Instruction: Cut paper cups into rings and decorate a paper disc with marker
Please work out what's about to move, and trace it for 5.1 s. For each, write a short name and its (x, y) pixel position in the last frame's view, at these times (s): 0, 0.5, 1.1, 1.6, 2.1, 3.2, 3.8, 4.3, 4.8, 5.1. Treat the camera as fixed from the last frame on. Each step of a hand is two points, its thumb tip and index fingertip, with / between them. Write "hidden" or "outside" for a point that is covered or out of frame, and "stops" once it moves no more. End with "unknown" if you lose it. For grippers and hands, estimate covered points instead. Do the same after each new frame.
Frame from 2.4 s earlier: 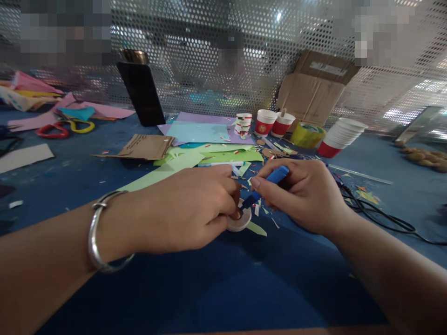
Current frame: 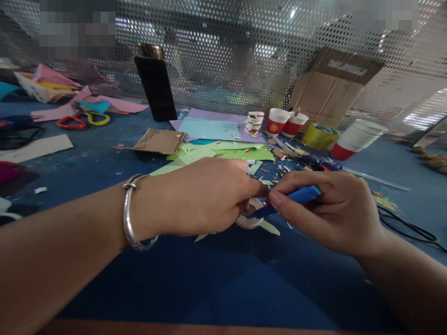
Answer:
blue marker: (285, 202) (292, 194) (304, 184) (308, 180) (307, 181) (287, 188) (287, 189) (280, 186) (279, 187) (283, 179)
left hand: (242, 201)/(245, 210) (244, 200)/(245, 207) (244, 206)/(244, 208) (250, 210)/(250, 206) (247, 206)/(249, 205) (249, 217)/(238, 223) (237, 229)/(233, 234) (238, 231)/(247, 228) (234, 231)/(251, 216) (236, 237)/(239, 237)
right hand: (271, 197)/(273, 208) (278, 186)/(282, 201) (289, 178)/(293, 191) (294, 173)/(298, 186) (292, 173)/(298, 186) (275, 184)/(281, 196) (277, 185)/(282, 197) (271, 185)/(273, 190) (269, 185)/(272, 190) (272, 176)/(272, 181)

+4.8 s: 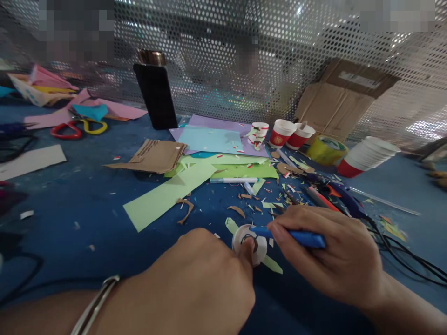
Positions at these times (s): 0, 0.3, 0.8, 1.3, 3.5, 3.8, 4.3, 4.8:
blue marker: (288, 235) (292, 224) (280, 230) (286, 228) (324, 231) (323, 245) (293, 253) (287, 250)
left hand: (235, 274)/(253, 250) (237, 284)/(240, 278) (222, 292)/(251, 252) (224, 290)/(252, 254) unknown
right hand: (277, 229)/(280, 238) (279, 217)/(280, 225) (270, 226)/(271, 232) (275, 222)/(275, 232) (307, 217)/(309, 234) (302, 231)/(306, 251) (277, 251)/(282, 263) (271, 247)/(273, 257)

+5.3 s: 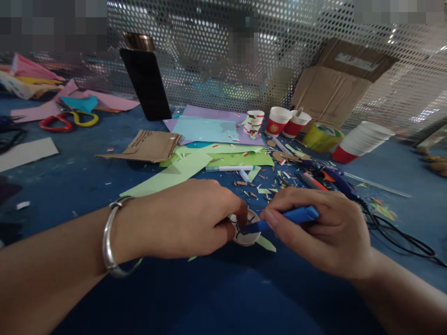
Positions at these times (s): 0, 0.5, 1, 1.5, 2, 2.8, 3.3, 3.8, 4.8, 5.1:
blue marker: (279, 221) (288, 222) (289, 225) (288, 217) (290, 218) (288, 214) (294, 215) (289, 226) (288, 225) (288, 219)
right hand: (268, 213)/(272, 228) (272, 216)/(279, 232) (272, 216)/(280, 235) (273, 210)/(278, 225) (275, 207)/(278, 225) (275, 205)/(283, 222) (278, 205)/(286, 225) (272, 216)/(279, 234) (272, 217)/(280, 235) (275, 210)/(279, 228)

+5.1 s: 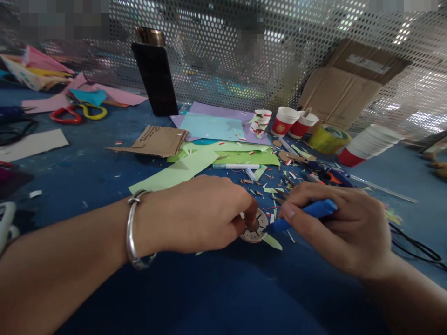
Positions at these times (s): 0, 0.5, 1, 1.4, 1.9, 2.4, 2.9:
blue marker: (300, 217) (298, 211) (297, 205) (291, 205) (282, 204) stops
left hand: (239, 221)/(248, 230) (241, 226)/(240, 240) (237, 237)/(241, 248) (238, 253)/(253, 240) (241, 261)/(255, 237) (238, 266)/(258, 239) (240, 265)/(255, 244)
right hand: (287, 207)/(291, 225) (287, 201)/(290, 216) (283, 197)/(287, 211) (280, 195)/(286, 209) (271, 199)/(275, 207) (272, 197)/(275, 208) (272, 200)/(274, 210)

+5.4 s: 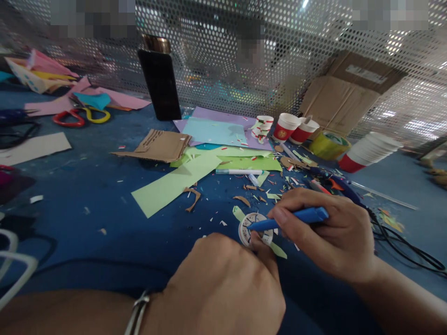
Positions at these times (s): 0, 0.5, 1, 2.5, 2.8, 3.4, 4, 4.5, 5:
blue marker: (288, 220) (323, 215) (294, 233) (320, 222) (304, 224) (303, 220) (301, 221) (294, 223) (298, 227)
left hand: (247, 273)/(255, 265) (246, 228)/(255, 242) (253, 220)/(257, 236) (276, 265)/(264, 221) (273, 257)/(264, 220) (270, 253)/(266, 221) (267, 251)/(267, 221) (267, 249)/(278, 205) (266, 250)/(282, 195)
right hand: (275, 214)/(278, 224) (305, 203)/(308, 220) (277, 223)/(280, 236) (306, 213)/(308, 227) (293, 218)/(293, 228) (292, 215)/(294, 227) (288, 216)/(290, 225) (283, 219)/(282, 225) (285, 224)/(283, 229)

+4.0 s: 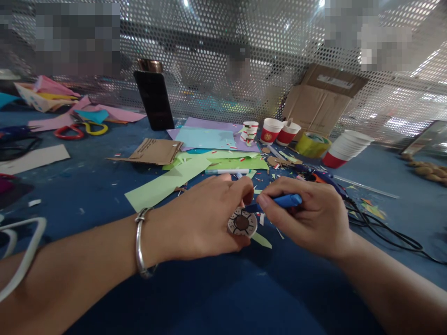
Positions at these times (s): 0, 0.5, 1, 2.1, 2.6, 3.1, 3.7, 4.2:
blue marker: (272, 204) (266, 205) (269, 208) (270, 218) (270, 218) (266, 217) (276, 212) (278, 213)
left hand: (247, 236)/(247, 209) (247, 234)/(256, 194) (246, 235)/(260, 185) (244, 239)/(263, 202) (245, 239)/(262, 201) unknown
right hand: (262, 199)/(264, 209) (257, 202)/(258, 209) (258, 206)/(258, 211) (255, 215)/(261, 228) (254, 214)/(257, 227) (250, 215)/(257, 227) (259, 208)/(262, 220) (264, 209)/(270, 224)

